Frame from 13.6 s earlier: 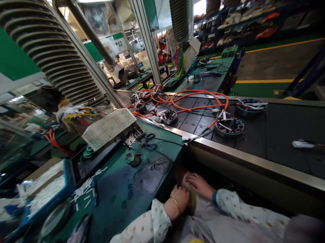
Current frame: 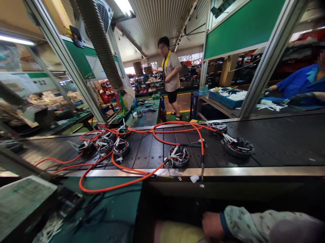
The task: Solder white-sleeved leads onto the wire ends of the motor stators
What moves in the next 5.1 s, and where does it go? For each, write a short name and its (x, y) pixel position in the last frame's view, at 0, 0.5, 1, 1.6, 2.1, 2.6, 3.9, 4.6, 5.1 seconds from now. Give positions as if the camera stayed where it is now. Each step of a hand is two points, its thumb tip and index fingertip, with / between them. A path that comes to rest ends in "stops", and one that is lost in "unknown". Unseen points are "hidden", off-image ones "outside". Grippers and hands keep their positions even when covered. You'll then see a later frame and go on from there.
motor stator with orange cable: (179, 156) (179, 156) (179, 156) (189, 154) (205, 149) (209, 145) hidden hidden hidden
long orange cable: (145, 132) (145, 132) (145, 132) (145, 132) (145, 132) (145, 132) (150, 134) (164, 154) (164, 154)
right hand: outside/(213, 231) outside/(214, 233) (170, 212)/(170, 211) (171, 161)/(168, 162) (199, 141)/(201, 148) (185, 142)/(189, 142) (146, 134)/(148, 134) (163, 152)/(167, 153) (171, 179)/(167, 177)

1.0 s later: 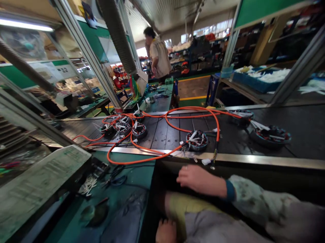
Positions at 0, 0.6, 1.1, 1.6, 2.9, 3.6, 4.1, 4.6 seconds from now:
motor stator with orange cable: (197, 141) (202, 139) (220, 135) (225, 131) hidden hidden hidden hidden
long orange cable: (156, 116) (156, 116) (156, 116) (156, 116) (161, 119) (175, 138) stops
left hand: (182, 235)/(178, 225) (173, 237)/(173, 227) (178, 242)/(176, 231) outside/(178, 234) (175, 236)/(174, 230) (179, 237)/(175, 229) (178, 239)/(176, 231) (181, 241)/(176, 231)
right hand: (179, 185)/(178, 184) (182, 144)/(178, 145) (213, 127)/(215, 134) (198, 127)/(201, 128) (157, 118)/(159, 119) (174, 136)/(179, 137) (181, 160)/(177, 157) (178, 152)/(176, 151)

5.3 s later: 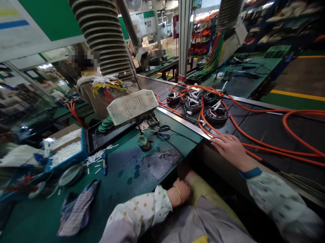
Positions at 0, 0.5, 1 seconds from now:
left hand: (189, 199)/(187, 192) (190, 197)/(188, 195) (193, 199)/(194, 200)
right hand: (212, 142)/(210, 141) (192, 131)/(188, 129) (187, 130)/(184, 129)

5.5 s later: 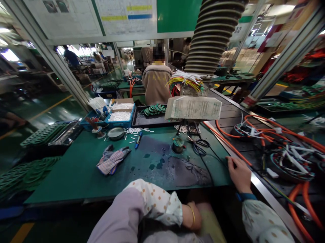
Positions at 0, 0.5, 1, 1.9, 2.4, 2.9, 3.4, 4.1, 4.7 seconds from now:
looped orange stator cable: (219, 134) (219, 134) (219, 134) (220, 129) (231, 116) (242, 115) (232, 112) stops
right hand: (228, 159)/(226, 157) (229, 159)/(227, 158) (229, 154)/(226, 152) (235, 140)/(234, 137) (250, 127)/(248, 128) (236, 130)/(238, 123) (226, 154)/(221, 152) (313, 204)/(297, 195) (310, 241)/(295, 229)

